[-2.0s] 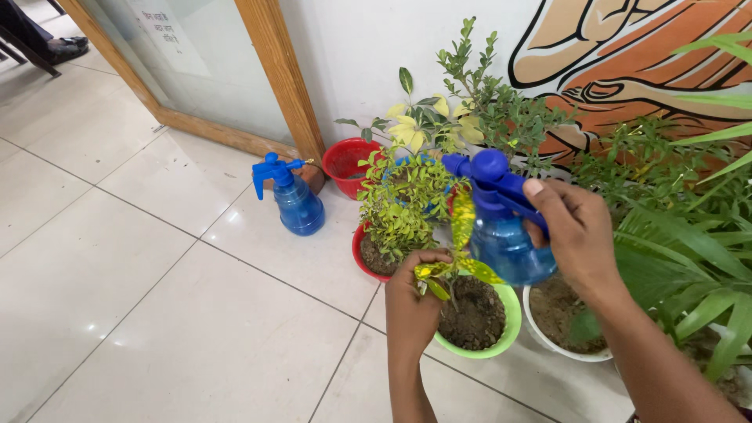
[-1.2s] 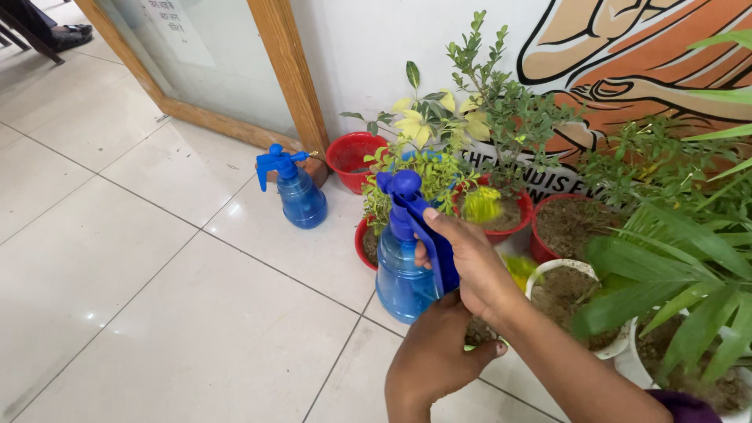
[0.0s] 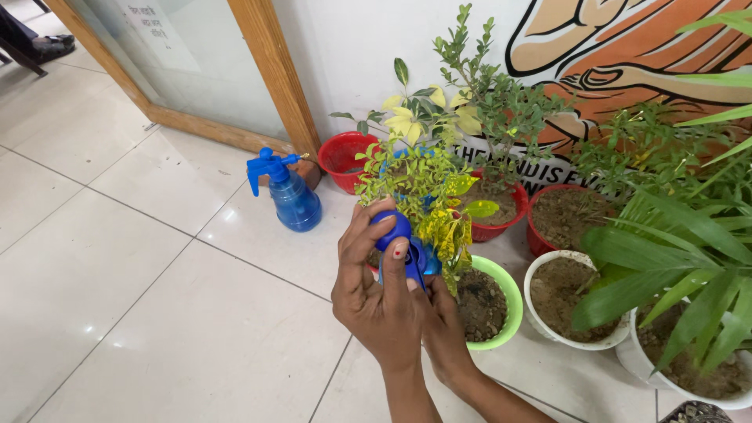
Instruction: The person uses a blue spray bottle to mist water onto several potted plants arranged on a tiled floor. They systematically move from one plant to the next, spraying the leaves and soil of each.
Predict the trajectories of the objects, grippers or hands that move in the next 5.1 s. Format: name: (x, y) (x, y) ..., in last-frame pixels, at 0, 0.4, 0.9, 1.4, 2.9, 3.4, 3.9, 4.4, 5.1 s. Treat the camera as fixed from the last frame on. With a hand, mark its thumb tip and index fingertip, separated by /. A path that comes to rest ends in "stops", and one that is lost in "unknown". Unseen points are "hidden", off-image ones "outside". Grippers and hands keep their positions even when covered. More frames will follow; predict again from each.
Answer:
blue pump spray bottle with dark blue head: (405, 261) (419, 263) (413, 268) (404, 253) (400, 243) (400, 237) (418, 244) (411, 244) (410, 250)
left hand: (404, 236)/(395, 220) (403, 257)/(410, 211) (390, 256)/(394, 259) (418, 245)/(423, 256) (416, 245)/(413, 247) (417, 242)/(414, 239) (442, 246)/(435, 248) (436, 248)/(429, 252) (437, 247)/(430, 245)
right hand: (414, 282)/(406, 280) (422, 273)/(410, 278) (416, 251)/(413, 265) (428, 231)/(420, 246) (411, 245)/(404, 258) (415, 242)/(407, 248) (437, 241)/(431, 251) (433, 247)/(421, 256) (430, 242)/(421, 254)

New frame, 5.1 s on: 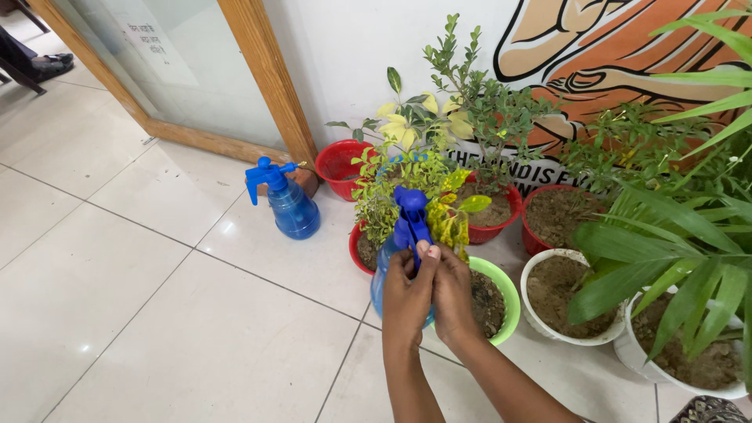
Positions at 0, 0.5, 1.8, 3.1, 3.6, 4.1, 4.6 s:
blue pump spray bottle with dark blue head: (404, 253) (422, 245) (471, 342) (559, 370) (560, 365) (550, 365) (539, 372)
left hand: (430, 249)/(424, 248) (452, 253)/(442, 250) (487, 289)/(472, 344) (535, 276)/(528, 250) (520, 306)/(550, 279) (526, 300)/(505, 323) (557, 315)/(514, 365)
right hand: (423, 245)/(415, 257) (442, 248)/(434, 257) (486, 305)/(470, 315) (539, 340)/(547, 369) (559, 320)/(550, 347) (557, 318)/(548, 347) (544, 334)/(529, 346)

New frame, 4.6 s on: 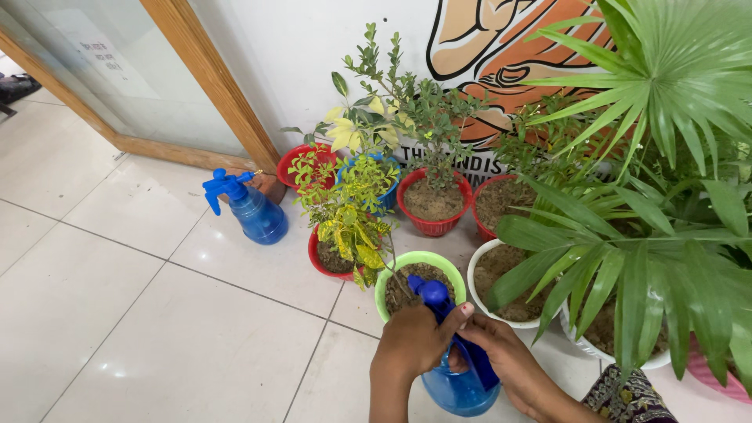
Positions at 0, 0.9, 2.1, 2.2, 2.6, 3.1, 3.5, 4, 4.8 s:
blue pump spray bottle with dark blue head: (455, 358) (460, 360) (474, 350) (473, 351) (486, 357) (593, 374) (616, 398) (600, 374) (576, 365)
left hand: (467, 303)/(433, 353) (480, 312)/(444, 361) (496, 304)/(474, 358) (498, 306)/(475, 360) (510, 304)/(482, 325) (615, 311)/(621, 283) (627, 264)/(626, 236) (558, 304)/(609, 258) (578, 313)/(550, 342)
right hand: (462, 322)/(451, 335) (464, 313)/(451, 334) (489, 298)/(480, 327) (490, 302)/(480, 328) (516, 303)/(495, 329) (623, 333)/(604, 354) (625, 358)/(615, 392) (614, 330)/(606, 309) (610, 318)/(585, 318)

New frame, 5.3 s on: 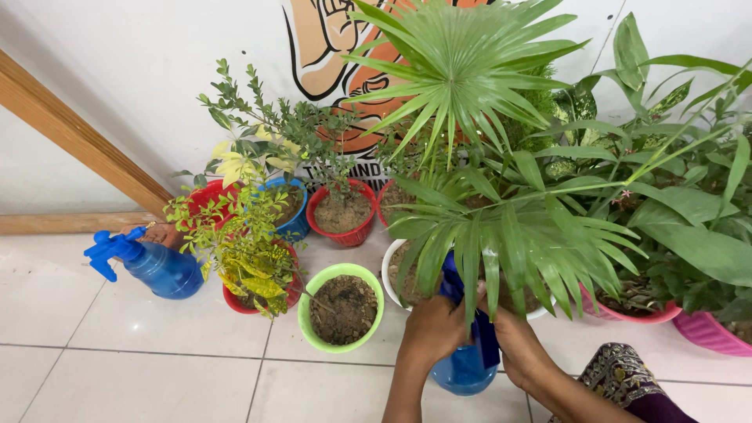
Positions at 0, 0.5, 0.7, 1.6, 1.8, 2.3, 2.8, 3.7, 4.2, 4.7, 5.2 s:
blue pump spray bottle with dark blue head: (465, 344) (470, 343) (475, 338) (479, 345) (489, 344) (548, 345) (634, 346) (613, 365) (620, 352) (619, 352) (620, 360)
left hand: (478, 290)/(467, 324) (487, 293)/(474, 332) (487, 294)/(474, 330) (488, 305)/(474, 344) (505, 303)/(490, 343) (543, 294)/(540, 272) (664, 256)/(673, 222) (593, 293)/(627, 261) (648, 314)/(616, 370) (675, 328)/(630, 374) (676, 328)/(632, 383)
right hand: (482, 289)/(477, 278) (490, 290)/(473, 305) (492, 299)/(478, 294) (488, 310)/(478, 294) (501, 304)/(484, 325) (584, 313)/(563, 329) (640, 330)/(621, 350) (631, 324)/(608, 339) (635, 323)/(616, 344) (647, 327)/(617, 334) (647, 326)/(615, 333)

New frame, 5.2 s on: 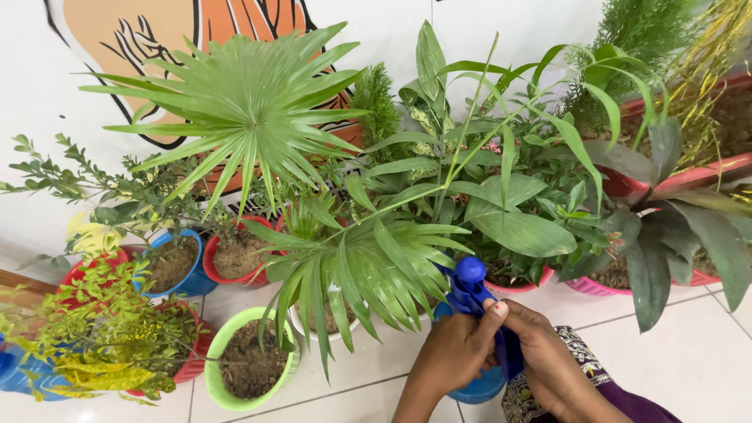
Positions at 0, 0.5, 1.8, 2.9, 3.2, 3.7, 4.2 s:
blue pump spray bottle with dark blue head: (474, 341) (466, 348) (434, 267) (524, 279) (571, 280) (605, 276) (583, 270)
left hand: (498, 304)/(484, 361) (491, 310)/(476, 368) (458, 285)/(452, 281) (573, 155)/(558, 112) (657, 129)/(685, 66) (598, 252)/(624, 195) (633, 308)/(602, 265)
right hand: (494, 301)/(476, 312) (488, 305)/(472, 324) (481, 234)/(454, 252) (546, 268)/(529, 290) (600, 266)/(574, 291) (641, 270)/(604, 282) (640, 268)/(607, 285)

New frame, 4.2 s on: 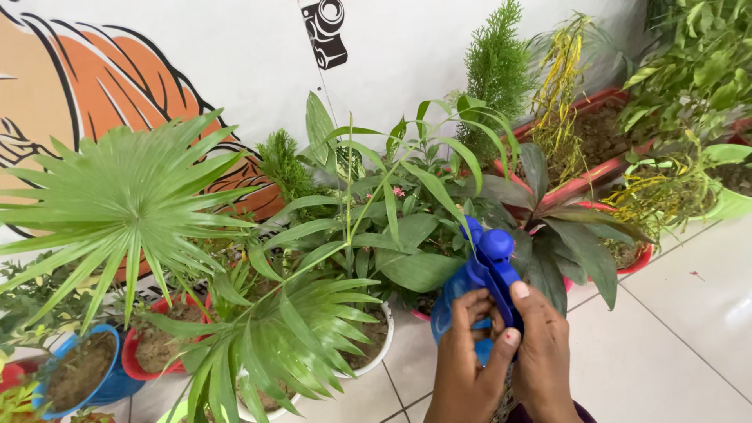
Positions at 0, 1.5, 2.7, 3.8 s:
blue pump spray bottle with dark blue head: (476, 300) (410, 301) (335, 304) (339, 281)
left hand: (513, 332)/(488, 294) (443, 325)/(424, 298) (233, 128)/(214, 93) (336, 277)/(322, 265)
right hand: (521, 288)/(502, 308) (454, 290)/(442, 307) (362, 257)/(353, 292) (357, 253)/(343, 261)

